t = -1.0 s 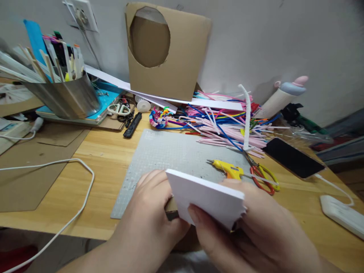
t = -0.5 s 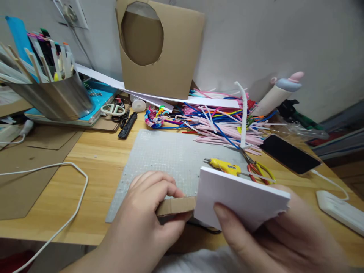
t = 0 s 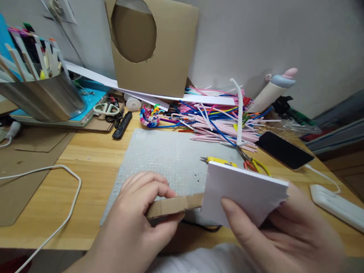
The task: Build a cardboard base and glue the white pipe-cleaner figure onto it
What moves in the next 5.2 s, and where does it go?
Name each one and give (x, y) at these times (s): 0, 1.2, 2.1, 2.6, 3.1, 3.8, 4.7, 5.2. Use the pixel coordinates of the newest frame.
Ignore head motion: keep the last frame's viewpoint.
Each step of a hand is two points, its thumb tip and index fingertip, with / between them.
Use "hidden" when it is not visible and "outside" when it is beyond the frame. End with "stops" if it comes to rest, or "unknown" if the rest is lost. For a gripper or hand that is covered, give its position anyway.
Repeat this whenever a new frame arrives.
white rectangular card: (242, 197) (167, 152) stops
round cardboard base with rim strip: (173, 208) (176, 231) (177, 219) (174, 216) (173, 216) (170, 216) (174, 202) (183, 190)
left hand: (171, 207)/(174, 207) (168, 234)/(173, 227) unknown
right hand: (226, 205)/(234, 190) (191, 215)/(201, 226) (202, 242)/(191, 212) (198, 243)/(190, 215) (200, 237)/(207, 215) (175, 230)/(171, 210) (184, 211)/(187, 200) (316, 191)/(303, 162)

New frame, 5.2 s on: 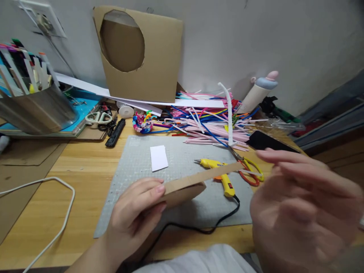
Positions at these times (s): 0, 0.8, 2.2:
yellow hot glue gun: (219, 168) (220, 171) (269, 155)
left hand: (156, 206)/(166, 191) (156, 200)/(160, 186) (153, 203)/(168, 191)
right hand: (282, 189)/(273, 162) (222, 180)/(222, 169) (241, 183)/(234, 179)

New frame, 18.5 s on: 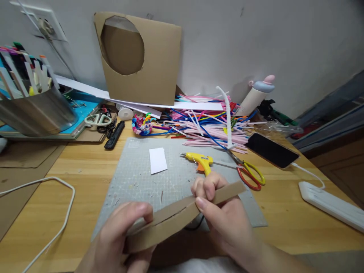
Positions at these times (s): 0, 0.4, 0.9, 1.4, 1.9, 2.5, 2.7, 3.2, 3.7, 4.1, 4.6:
left hand: (140, 232)/(144, 200) (159, 226)/(162, 218) (158, 225)/(161, 216) (161, 224)/(164, 217) (161, 224)/(164, 217) (164, 223)/(165, 215) (162, 224)/(165, 217) (163, 227)/(167, 214) (149, 233)/(159, 239) (154, 230)/(159, 228) (162, 221)/(160, 222)
right hand: (197, 197)/(209, 201) (194, 201)/(207, 209) (195, 210)/(205, 210) (186, 212)/(208, 226) (184, 211)/(205, 221) (187, 214)/(202, 211) (187, 213)/(202, 209) (186, 219)/(191, 209) (190, 220)/(196, 207) (190, 221)/(197, 210) (187, 223)/(194, 211)

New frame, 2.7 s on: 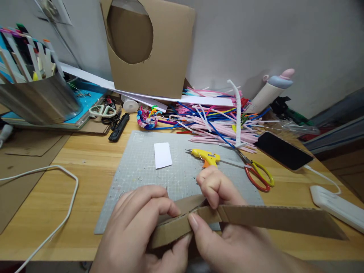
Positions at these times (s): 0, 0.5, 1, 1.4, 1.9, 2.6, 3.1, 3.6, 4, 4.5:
left hand: (170, 222)/(173, 215) (171, 226)/(177, 213) (155, 231)/(167, 238) (161, 228)/(168, 227) (171, 219)/(170, 221) (168, 223)/(173, 224) (172, 226)/(182, 226) (172, 225)/(181, 227) (172, 225)/(182, 223) (175, 223)/(180, 224)
right hand: (198, 213)/(217, 209) (196, 219)/(204, 209) (200, 220)/(210, 208) (200, 221)/(211, 211) (197, 222)/(207, 212) (194, 220)/(209, 215) (195, 226)/(206, 221) (194, 225)/(206, 213) (188, 227)/(195, 203) (186, 228)/(193, 193)

